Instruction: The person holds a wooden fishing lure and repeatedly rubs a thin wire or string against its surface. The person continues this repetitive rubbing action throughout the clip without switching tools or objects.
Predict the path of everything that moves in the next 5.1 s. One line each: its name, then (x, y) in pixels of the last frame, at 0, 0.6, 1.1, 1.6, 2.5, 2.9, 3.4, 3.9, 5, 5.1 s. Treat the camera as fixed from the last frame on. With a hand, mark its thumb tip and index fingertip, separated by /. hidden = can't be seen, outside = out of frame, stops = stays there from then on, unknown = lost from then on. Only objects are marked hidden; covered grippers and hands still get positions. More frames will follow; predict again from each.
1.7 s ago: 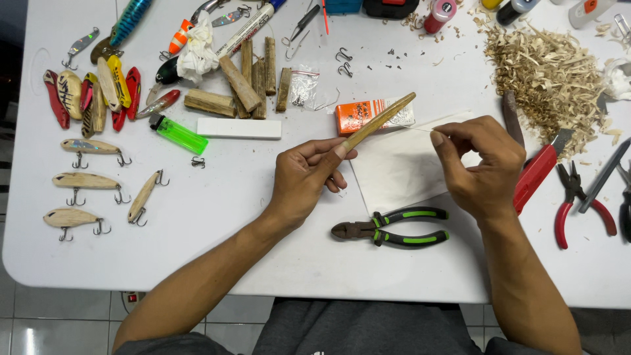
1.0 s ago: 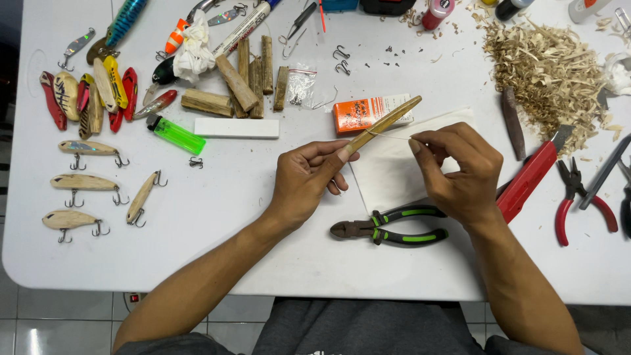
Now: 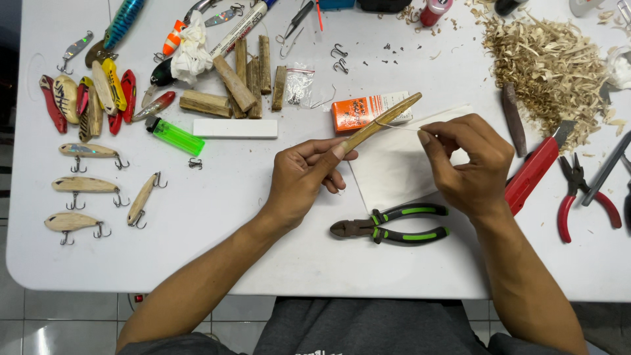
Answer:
long tapered wooden lure body: (382, 121) (367, 109) (370, 110) (371, 107) (381, 120) (381, 118) (382, 118) (381, 116) (374, 108) (374, 109)
thin bent metal wire: (398, 127) (413, 119) (408, 118) (408, 118) (388, 137) (397, 131) (388, 138) (421, 116) (413, 118) (411, 118)
left hand: (341, 149)/(349, 141) (330, 139)/(340, 134) (334, 144)/(341, 136) (338, 146)/(341, 138) (347, 156)/(343, 144) (344, 155)/(342, 143) (347, 155)/(346, 142) (345, 154)/(344, 138) stops
right hand: (424, 129)/(426, 132) (445, 120)/(444, 126) (436, 118)/(438, 121) (436, 120)/(437, 121) (413, 136)/(415, 134) (420, 132)/(423, 129) (413, 136)/(416, 140) (448, 117)/(451, 120) (439, 119)/(440, 121) (438, 120)/(439, 122)

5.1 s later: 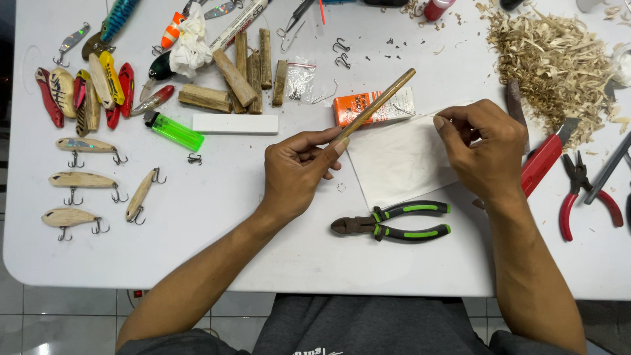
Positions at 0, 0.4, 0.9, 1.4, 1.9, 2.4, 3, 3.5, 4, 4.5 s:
long tapered wooden lure body: (376, 105) (378, 114) (382, 116) (382, 116) (381, 112) (372, 103) (375, 106) (381, 112) stops
thin bent metal wire: (413, 114) (405, 125) (396, 130) (408, 121) (415, 117) (416, 113) (412, 115) (404, 126) (402, 125) (410, 119)
right hand: (440, 116)/(441, 119) (433, 125)/(435, 132) (419, 130)/(423, 127) (434, 122)/(436, 126) (443, 117)/(444, 122) (443, 114)/(444, 118) (438, 117)/(440, 119) (432, 126)/(433, 130) (429, 125)/(430, 128) (437, 120)/(440, 123)

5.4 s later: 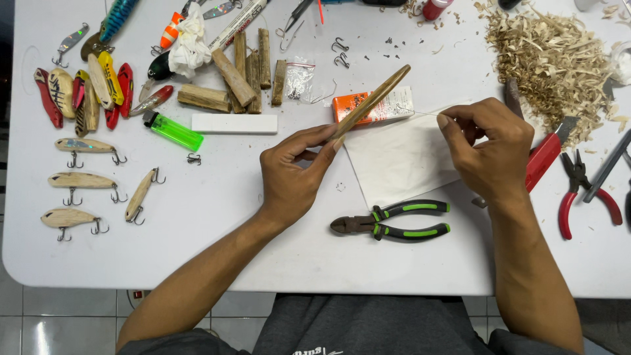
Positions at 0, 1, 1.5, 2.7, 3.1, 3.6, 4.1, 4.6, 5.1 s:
long tapered wooden lure body: (371, 102) (374, 107) (380, 112) (379, 111) (375, 103) (372, 103) (376, 104) (380, 113) (380, 113)
thin bent metal wire: (416, 112) (420, 115) (397, 126) (408, 118) (430, 107) (415, 113) (414, 112) (398, 128) (398, 124)
left hand: (337, 143)/(333, 126) (338, 145)/(337, 133) (343, 149)/(341, 136) (343, 149)/(339, 132) (338, 143)/(335, 126) (335, 142)/(332, 124) (337, 145)/(334, 129) (342, 149)/(340, 137) (342, 149)/(340, 136)
right hand: (444, 113)/(444, 119) (446, 115)/(450, 121) (424, 126)/(425, 129) (434, 118)/(437, 121) (459, 109)/(460, 114) (440, 113)/(442, 116) (441, 113)/(441, 117) (425, 129)/(428, 131) (426, 123)/(427, 126)

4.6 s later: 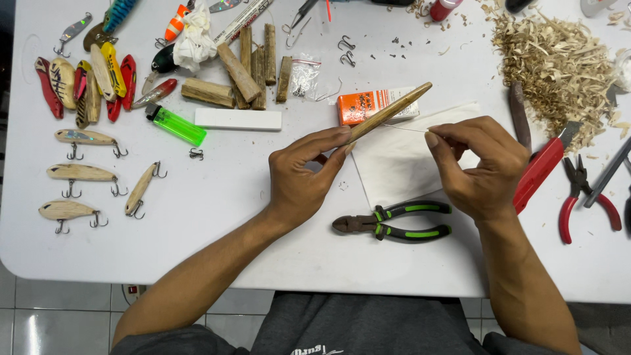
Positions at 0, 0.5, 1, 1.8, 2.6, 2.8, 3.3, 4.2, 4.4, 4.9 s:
long tapered wooden lure body: (387, 112) (387, 113) (388, 112) (375, 99) (386, 109) (389, 112) (389, 114) (389, 113) (387, 112) (375, 101)
thin bent metal wire: (404, 128) (404, 124) (419, 116) (415, 113) (416, 123) (409, 124) (413, 119) (394, 131) (415, 118) (418, 115)
left hand: (348, 148)/(346, 136) (348, 147)/(346, 135) (347, 146)/(346, 134) (342, 142)/(334, 122) (348, 148)/(344, 132) (349, 150)/(345, 136) (349, 152)/(347, 137) (349, 150)/(345, 134) (348, 147)/(344, 133) (340, 141)/(334, 122)
right hand: (432, 130)/(435, 132) (432, 125)/(433, 128) (447, 118)/(449, 121) (443, 116)/(443, 119) (443, 125)/(447, 129) (435, 125)/(438, 128) (441, 121)/(442, 124) (421, 131)/(421, 130) (442, 121)/(444, 124) (446, 117)/(447, 118)

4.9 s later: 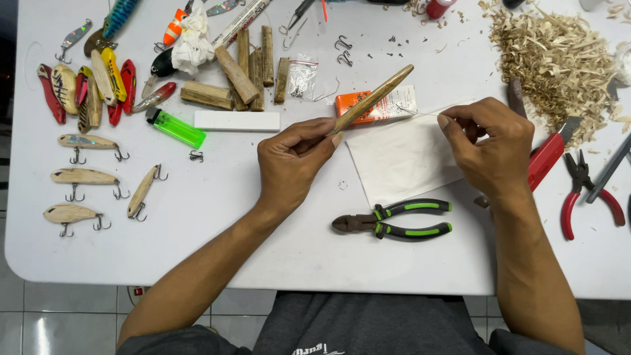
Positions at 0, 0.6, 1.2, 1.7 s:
long tapered wooden lure body: (372, 100) (376, 101) (382, 111) (383, 113)
thin bent metal wire: (416, 113) (415, 113) (394, 128) (394, 125)
left hand: (337, 140)/(331, 122) (339, 141)/(333, 124) (344, 148)/(342, 134) (346, 149)/(344, 134)
right hand: (443, 114)/(445, 116) (441, 115)/(443, 118) (421, 128)/(423, 132) (419, 126)/(420, 123)

